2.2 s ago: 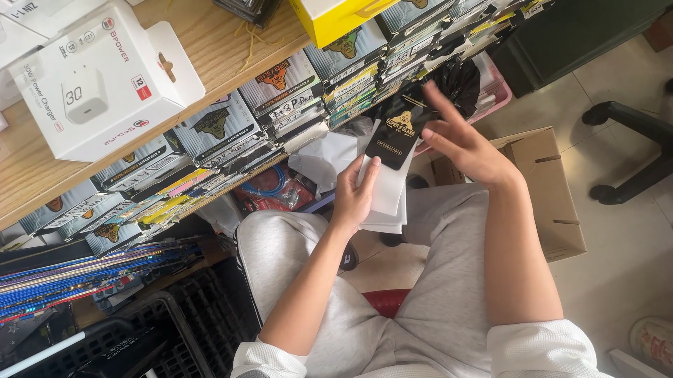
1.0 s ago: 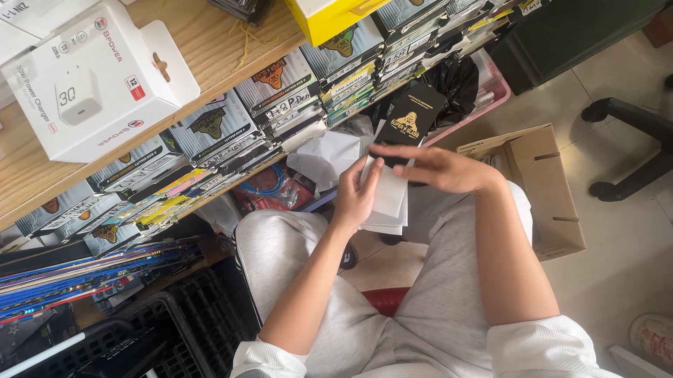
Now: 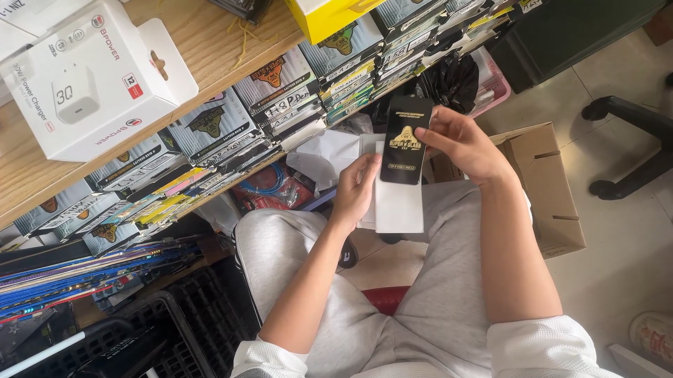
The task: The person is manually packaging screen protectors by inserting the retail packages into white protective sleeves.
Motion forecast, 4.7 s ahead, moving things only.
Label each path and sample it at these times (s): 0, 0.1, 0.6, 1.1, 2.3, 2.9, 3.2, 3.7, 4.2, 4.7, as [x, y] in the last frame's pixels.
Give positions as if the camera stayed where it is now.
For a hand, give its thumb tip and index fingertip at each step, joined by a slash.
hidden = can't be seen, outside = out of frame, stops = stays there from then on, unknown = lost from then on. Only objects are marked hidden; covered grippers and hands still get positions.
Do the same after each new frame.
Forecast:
black screen protector with gold logo: [406, 140] [418, 128] [431, 106] [411, 129] hidden hidden hidden hidden hidden hidden
white protective sleeve: [400, 200] [397, 193] [400, 191] [391, 190] [544, 159] [492, 202] [472, 199] hidden hidden hidden
white protective sleeve: hidden hidden hidden hidden [393, 180] [408, 183] [409, 184] [397, 180] [380, 176] [382, 170]
stack of white sleeves: [369, 184] [368, 184] [369, 184] [366, 148] [395, 193] [409, 194] [409, 195] [401, 192] [373, 184] [357, 149]
left hand: [377, 156]/[388, 162] [379, 157]/[386, 163] [385, 162]/[387, 169] [379, 160]/[383, 167] [373, 155]/[397, 160] [395, 155]/[411, 162] [397, 158]/[412, 164] [390, 164]/[401, 158] [378, 161]/[376, 150] [380, 156]/[382, 162]
right hand: [415, 132]/[418, 130] [425, 118]/[431, 119] [448, 103]/[448, 90] [430, 127]/[432, 90] [574, 167]/[575, 165] [503, 214]/[509, 208] [483, 222]/[487, 213] [509, 148]/[504, 140] [395, 125]/[394, 111] [399, 113]/[397, 119]

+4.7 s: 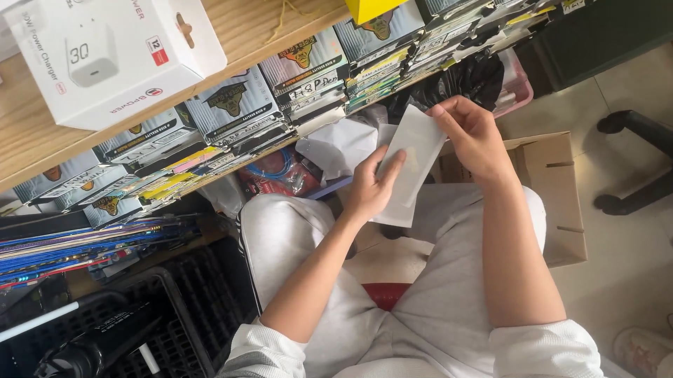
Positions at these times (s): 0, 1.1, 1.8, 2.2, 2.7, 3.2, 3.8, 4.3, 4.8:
black screen protector with gold logo: hidden [449, 99] [436, 118] [427, 115] [433, 118] [434, 115] [431, 114] stops
white protective sleeve: [408, 166] [416, 155] [413, 175] [405, 178] [409, 179] [407, 178] stops
stack of white sleeves: [385, 142] [398, 210] stops
left hand: [409, 152]/[408, 157] [404, 156]/[402, 165] [404, 155]/[409, 159] [401, 149]/[407, 154] [406, 146]/[411, 157] [403, 148]/[409, 154] [399, 148]/[403, 158] stops
right hand: [434, 108]/[430, 114] [456, 97]/[451, 99] [454, 101]/[465, 79] [411, 142]/[403, 101] [439, 115]/[444, 68] [423, 141]/[412, 105] [416, 151]/[400, 120] [409, 165]/[389, 133] [439, 123]/[447, 72]

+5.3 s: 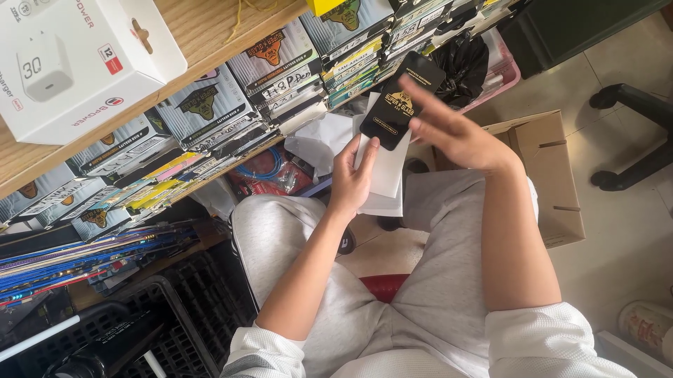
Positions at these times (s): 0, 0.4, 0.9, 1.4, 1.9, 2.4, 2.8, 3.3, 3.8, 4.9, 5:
right hand: [407, 122]/[396, 84] [401, 149]/[381, 107] [421, 124]/[408, 80] [409, 178]/[381, 148] [415, 133]/[402, 90] [394, 149]/[382, 99] [407, 131]/[392, 93] [391, 164]/[368, 128] [427, 109]/[436, 51] [405, 179]/[377, 147] [408, 171]/[382, 141]

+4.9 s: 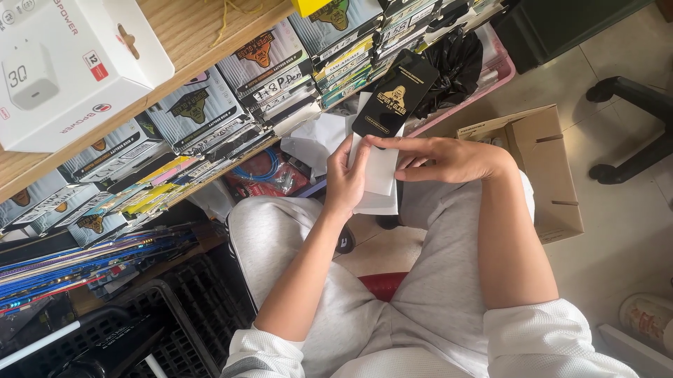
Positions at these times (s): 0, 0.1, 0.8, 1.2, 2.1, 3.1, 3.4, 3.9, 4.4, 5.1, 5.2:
black screen protector with gold logo: [395, 99] [395, 97] [408, 105] [408, 106] [397, 100] [405, 102] [405, 103] [403, 103] [406, 104] stops
white protective sleeve: [380, 165] [380, 165] [386, 170] [387, 170] [381, 166] [385, 169] [386, 170] [385, 169] [387, 170] stops
left hand: [369, 135]/[378, 137] [368, 136]/[377, 139] [376, 140]/[385, 142] [380, 138]/[387, 146] [370, 137]/[378, 140] [375, 140]/[382, 145] [376, 139]/[383, 145] [375, 142]/[365, 164] [375, 145]/[380, 152] [380, 141]/[387, 146] [383, 141]/[390, 142]
right hand: [400, 178]/[372, 146] [403, 169]/[376, 140] [390, 170]/[362, 133] [412, 124]/[411, 64] [400, 152]/[376, 105] [389, 150]/[371, 106] [409, 128]/[395, 96] [420, 103]/[434, 43] [385, 152]/[364, 121] [413, 102]/[414, 89] [415, 99]/[416, 91]

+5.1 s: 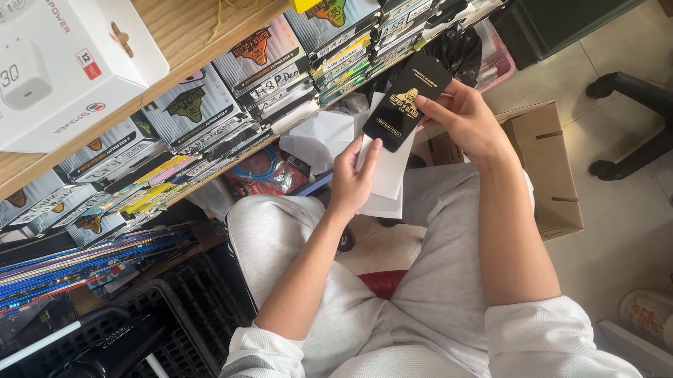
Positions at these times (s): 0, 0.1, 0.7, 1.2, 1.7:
black screen protector with gold logo: [407, 102] [409, 101] [427, 94] [426, 88] [407, 110]
stack of white sleeves: [383, 206] [384, 205] [366, 123] stops
left hand: [379, 138]/[386, 144] [382, 138]/[389, 140] [382, 144]/[388, 147] [391, 150]/[392, 154] [388, 142]/[391, 149]
right hand: [412, 98]/[413, 85] [414, 96]/[415, 88] [440, 82]/[442, 85] [440, 82]/[438, 72] [422, 111]/[422, 91]

